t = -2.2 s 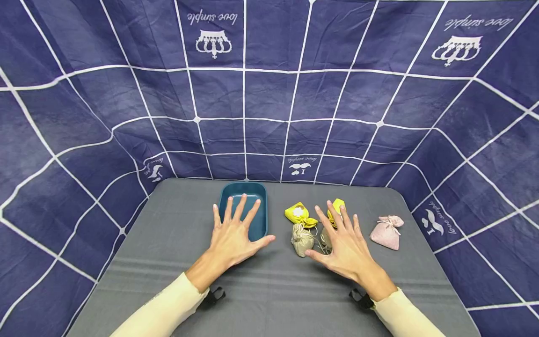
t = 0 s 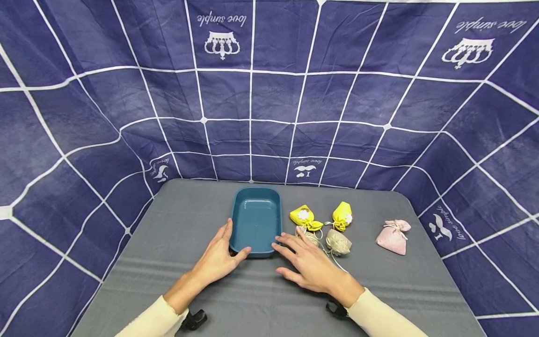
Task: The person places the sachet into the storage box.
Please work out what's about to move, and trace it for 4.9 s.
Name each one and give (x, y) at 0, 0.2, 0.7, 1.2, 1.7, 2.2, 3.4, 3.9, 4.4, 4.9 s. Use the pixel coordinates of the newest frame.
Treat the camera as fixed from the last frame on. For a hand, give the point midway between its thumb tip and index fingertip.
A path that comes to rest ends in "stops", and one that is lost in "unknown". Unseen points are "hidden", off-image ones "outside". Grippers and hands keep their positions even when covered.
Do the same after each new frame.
teal plastic storage box: (256, 222) (259, 223) (269, 226) stops
beige drawstring sachet: (310, 238) (310, 238) (310, 238) (310, 238) (310, 238) (307, 243) (308, 243) (310, 230) (297, 210) (283, 199)
left hand: (234, 235) (238, 237) (248, 241) stops
right hand: (271, 262) (275, 264) (286, 267) (288, 264) (303, 243) (298, 245) (303, 242) (306, 227) (295, 208) (279, 199)

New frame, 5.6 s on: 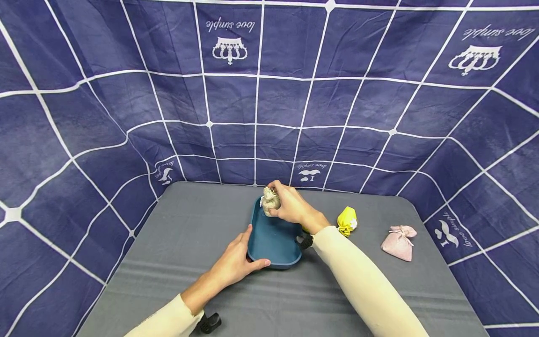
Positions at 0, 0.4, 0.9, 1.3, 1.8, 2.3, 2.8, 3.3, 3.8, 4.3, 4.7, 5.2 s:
right hand: (265, 200) (262, 203) (262, 201) (268, 201) (287, 204) (305, 209) (304, 220) (304, 223) (306, 223) (310, 219) (305, 218) (305, 213)

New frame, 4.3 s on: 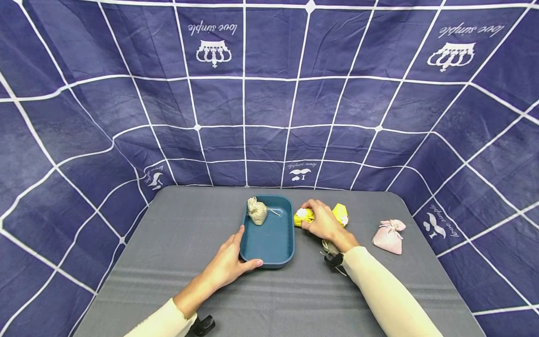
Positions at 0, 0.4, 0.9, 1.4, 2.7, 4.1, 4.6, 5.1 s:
yellow drawstring sachet: (303, 217) (301, 215) (301, 214) (302, 213) (298, 203) (276, 202) (274, 203) (274, 211)
right hand: (301, 218) (296, 217) (296, 212) (301, 210) (298, 199) (274, 196) stops

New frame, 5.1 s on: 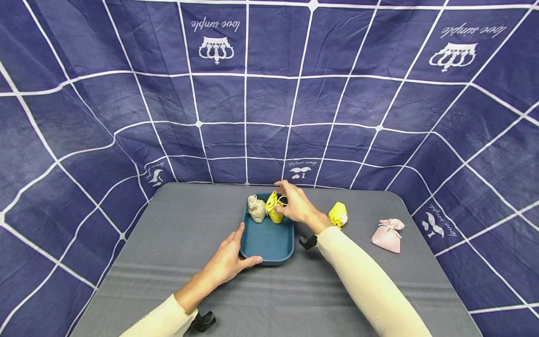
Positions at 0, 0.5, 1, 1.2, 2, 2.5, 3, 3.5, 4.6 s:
right hand: (272, 197) (278, 199) (291, 209) (300, 215) (323, 236) (326, 249) (328, 250) (323, 248) (322, 254)

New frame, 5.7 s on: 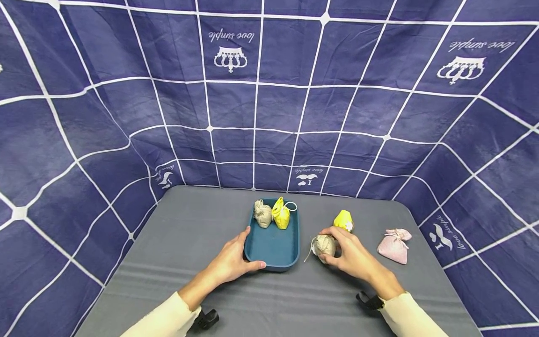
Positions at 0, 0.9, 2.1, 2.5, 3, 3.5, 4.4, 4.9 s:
beige drawstring sachet: (323, 246) (319, 236) (281, 219) (274, 219) (266, 222) (261, 235) stops
right hand: (319, 250) (313, 239) (274, 221) (265, 220) (257, 224) (254, 227) (281, 220) (315, 217)

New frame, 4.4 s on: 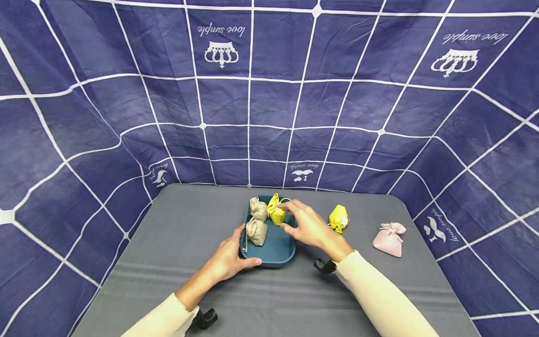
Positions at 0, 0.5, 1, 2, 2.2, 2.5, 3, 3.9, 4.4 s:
right hand: (276, 218) (310, 214) (328, 216) (334, 222) stops

